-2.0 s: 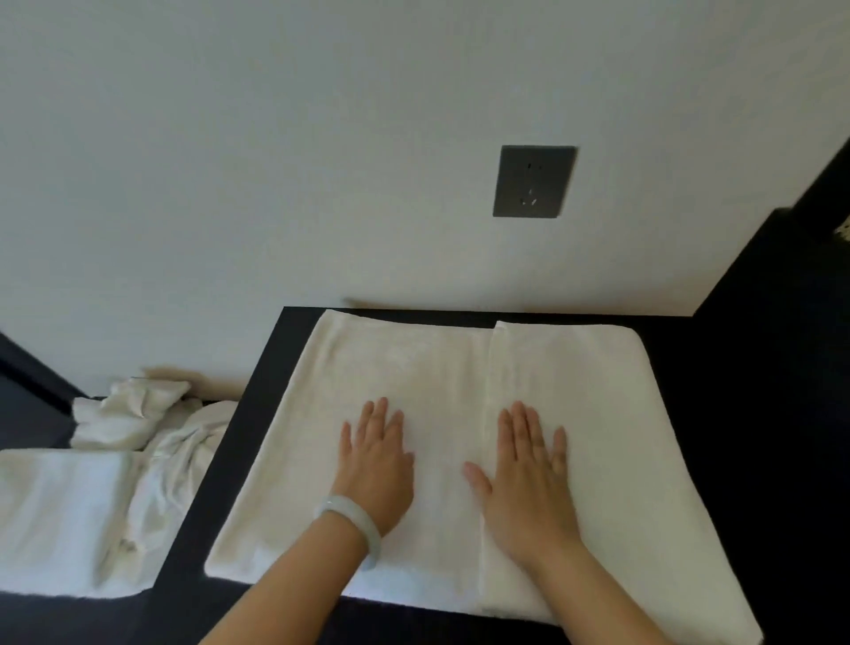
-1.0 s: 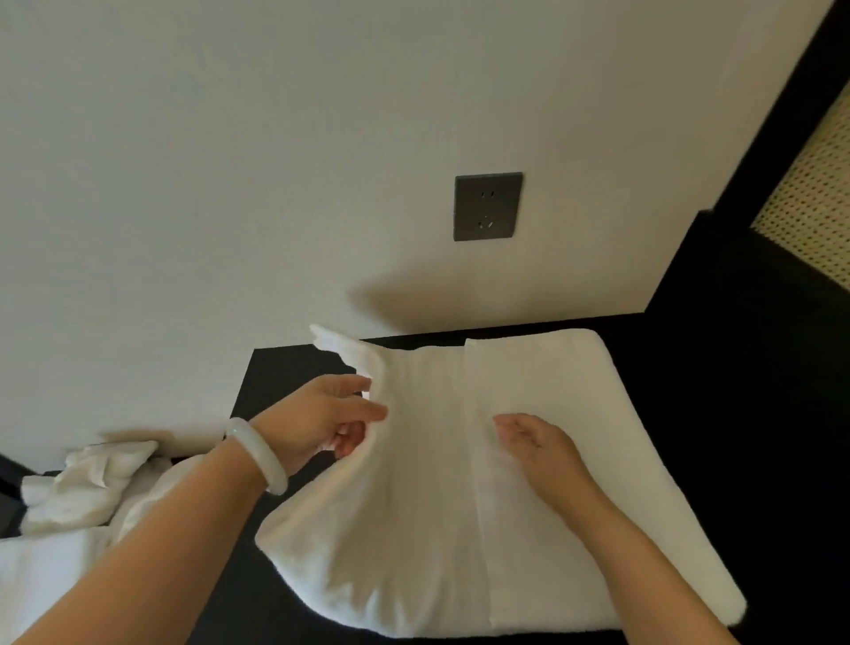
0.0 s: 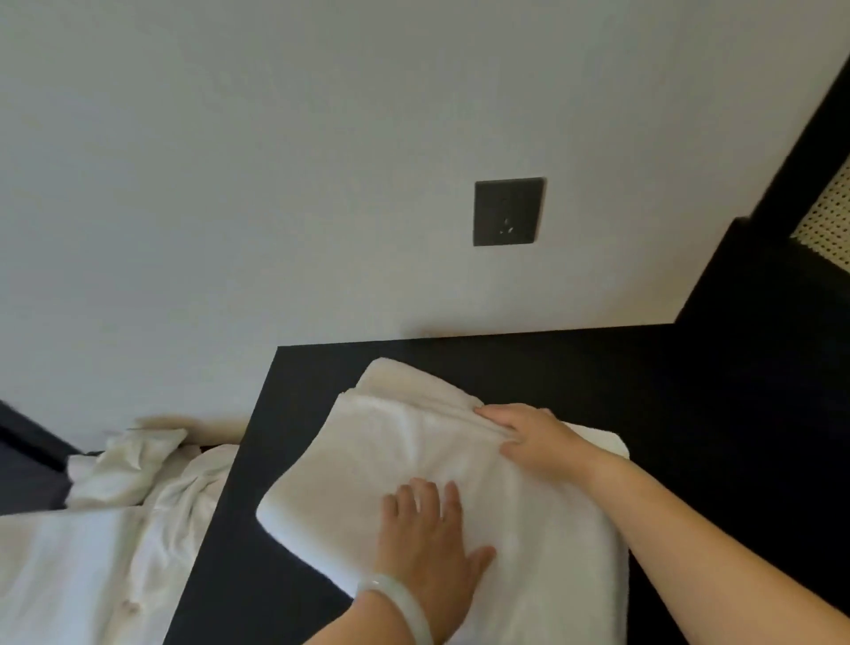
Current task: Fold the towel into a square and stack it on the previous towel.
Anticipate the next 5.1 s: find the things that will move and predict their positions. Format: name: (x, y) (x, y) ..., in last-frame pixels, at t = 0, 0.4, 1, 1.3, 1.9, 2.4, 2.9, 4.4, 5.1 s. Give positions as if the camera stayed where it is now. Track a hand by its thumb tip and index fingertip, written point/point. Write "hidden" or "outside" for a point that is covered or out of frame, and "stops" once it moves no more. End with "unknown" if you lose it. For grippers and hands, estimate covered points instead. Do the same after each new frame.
white folded towel: (458, 512) (440, 532) (432, 510) (442, 503) (442, 490) (438, 475) stops
left hand: (486, 540)/(450, 477) (342, 453)/(335, 436) (320, 395)/(306, 393) (333, 401)/(335, 401) (348, 388)/(344, 357) (487, 466)/(487, 414) (547, 480)/(542, 426) (309, 499)/(295, 500) (305, 496)/(309, 519)
right hand: (503, 445)/(475, 405) (525, 446)/(517, 431) (578, 396)/(577, 387) (567, 400)/(564, 396) (568, 386)/(553, 376) (517, 416)/(529, 379) (601, 482)/(586, 506) (409, 468)/(416, 418) (348, 471)/(380, 420)

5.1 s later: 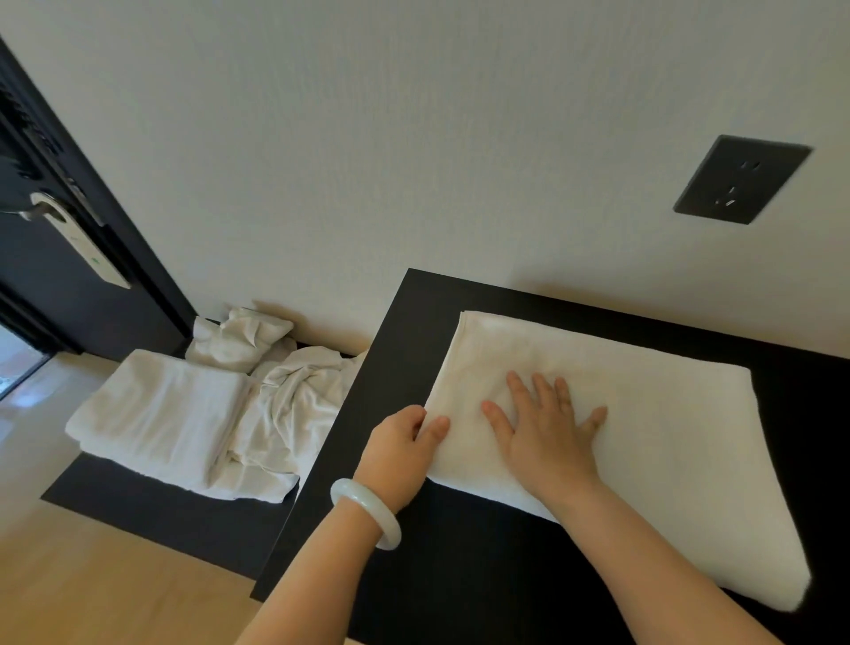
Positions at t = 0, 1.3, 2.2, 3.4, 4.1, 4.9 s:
white folded towel: (604, 446) (604, 446) (604, 446) (604, 446) (604, 446) (571, 451)
left hand: (448, 415)/(445, 437) (545, 431)/(537, 377) (566, 369)/(569, 329) (514, 322)/(517, 297) (553, 427)/(550, 373) (443, 393)/(421, 398)
right hand: (493, 405)/(514, 367) (670, 466)/(698, 420) (580, 381)/(582, 339) (709, 359)/(722, 343) (631, 446)/(648, 396) (650, 402)/(661, 406)

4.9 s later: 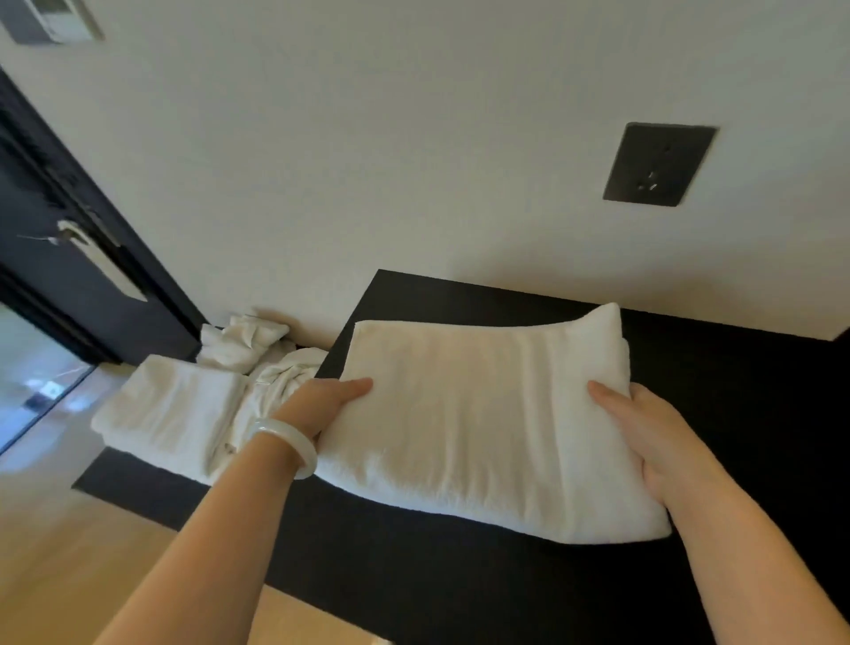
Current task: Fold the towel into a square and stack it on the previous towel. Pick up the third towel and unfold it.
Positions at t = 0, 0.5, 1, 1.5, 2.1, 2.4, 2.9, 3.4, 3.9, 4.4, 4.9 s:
white folded towel: (485, 426) (192, 463) (42, 449) (78, 392) (117, 387) (127, 386) (119, 380) (115, 356) stops
white bath towel: (282, 383) (282, 383) (282, 383) (282, 383) (282, 383) (282, 383) (282, 383) (282, 383) (305, 398) (260, 317) (341, 216)
left hand: (379, 377)/(365, 383) (95, 443)/(108, 456) outside (72, 357)/(77, 361) (113, 381)/(119, 380) (114, 383)/(126, 378) (113, 390)/(117, 374) (213, 402)/(226, 358) (276, 422)/(301, 372) (279, 335)/(297, 292) (306, 101)/(307, 118)
right hand: (583, 383)/(599, 388) (314, 372)/(352, 365) (171, 398)/(203, 394) (188, 393)/(206, 394) (212, 394)/(229, 392) (220, 392)/(245, 397) (211, 403)/(242, 392) (251, 411)/(298, 388) (311, 410)/(325, 407) (275, 232)/(274, 214) outside

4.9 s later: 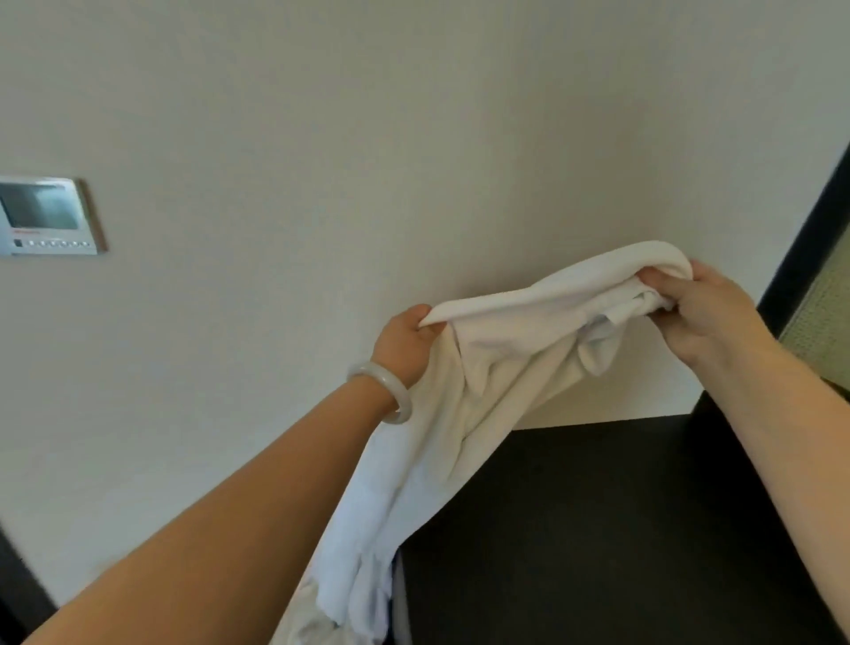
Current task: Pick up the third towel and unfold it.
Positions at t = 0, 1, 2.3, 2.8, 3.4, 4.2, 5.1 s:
white bath towel: (458, 406) (538, 491) (601, 490) (683, 452) (669, 465) (662, 474) (658, 494)
left hand: (434, 320)/(442, 333) (483, 483)/(482, 471) (580, 444)/(571, 450) (708, 357)/(698, 361) (700, 367)/(696, 376) (689, 369)/(682, 375) (702, 446)/(695, 440)
right hand: (641, 270)/(646, 257) (673, 419)/(679, 411) (679, 443)/(686, 442) (740, 354)/(739, 350) (684, 393)/(680, 387) (683, 390)/(681, 387) (676, 423)/(668, 413)

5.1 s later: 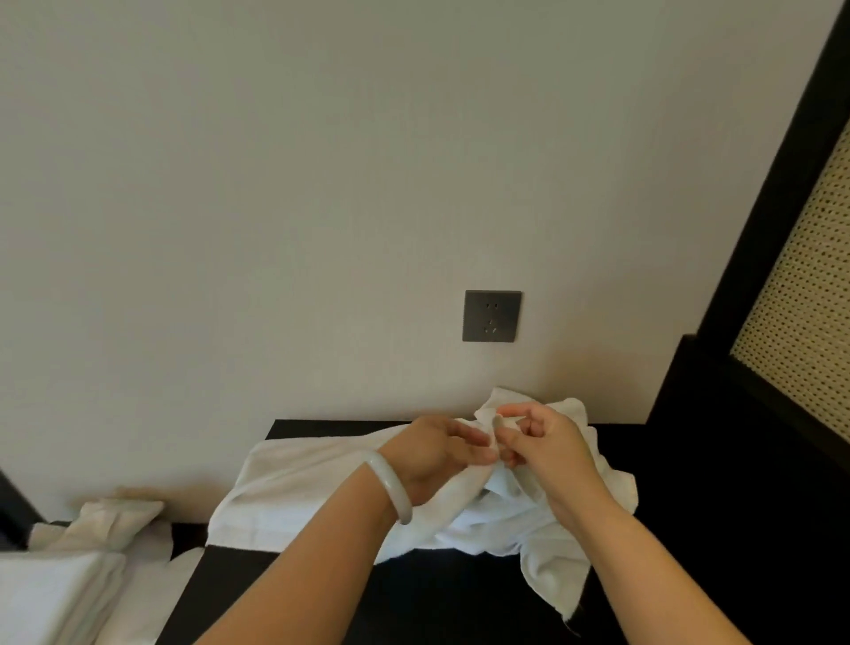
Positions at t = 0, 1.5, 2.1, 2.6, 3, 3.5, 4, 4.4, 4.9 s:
white bath towel: (432, 505) (429, 518) (423, 517) (437, 519) (459, 507) (551, 547) (541, 537) (535, 526) (542, 528)
left hand: (498, 456)/(501, 449) (541, 506)/(547, 517) (554, 524)/(527, 499) (568, 550)/(575, 482) (653, 601)/(659, 574) (670, 526)/(671, 537) (660, 582)/(649, 592) (585, 516)/(579, 503) (565, 434)/(568, 435)
right hand: (496, 426)/(493, 413) (560, 533)/(564, 524) (526, 581)/(551, 521) (620, 575)/(613, 551) (735, 628)/(721, 607) outside outside outside outside

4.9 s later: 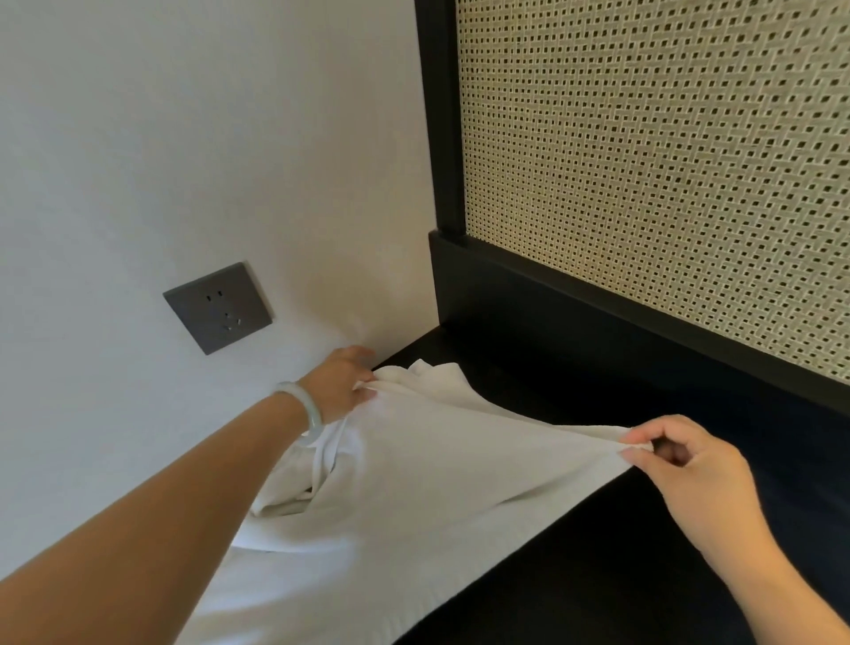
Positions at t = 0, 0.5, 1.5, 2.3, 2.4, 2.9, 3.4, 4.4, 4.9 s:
white bath towel: (392, 499) (356, 478) outside (179, 382) (163, 372) (49, 299) (100, 313) hidden hidden
left hand: (373, 387)/(378, 384) (295, 356)/(280, 350) unknown
right hand: (623, 455)/(622, 441) (590, 365)/(592, 350) outside outside outside outside outside outside unknown

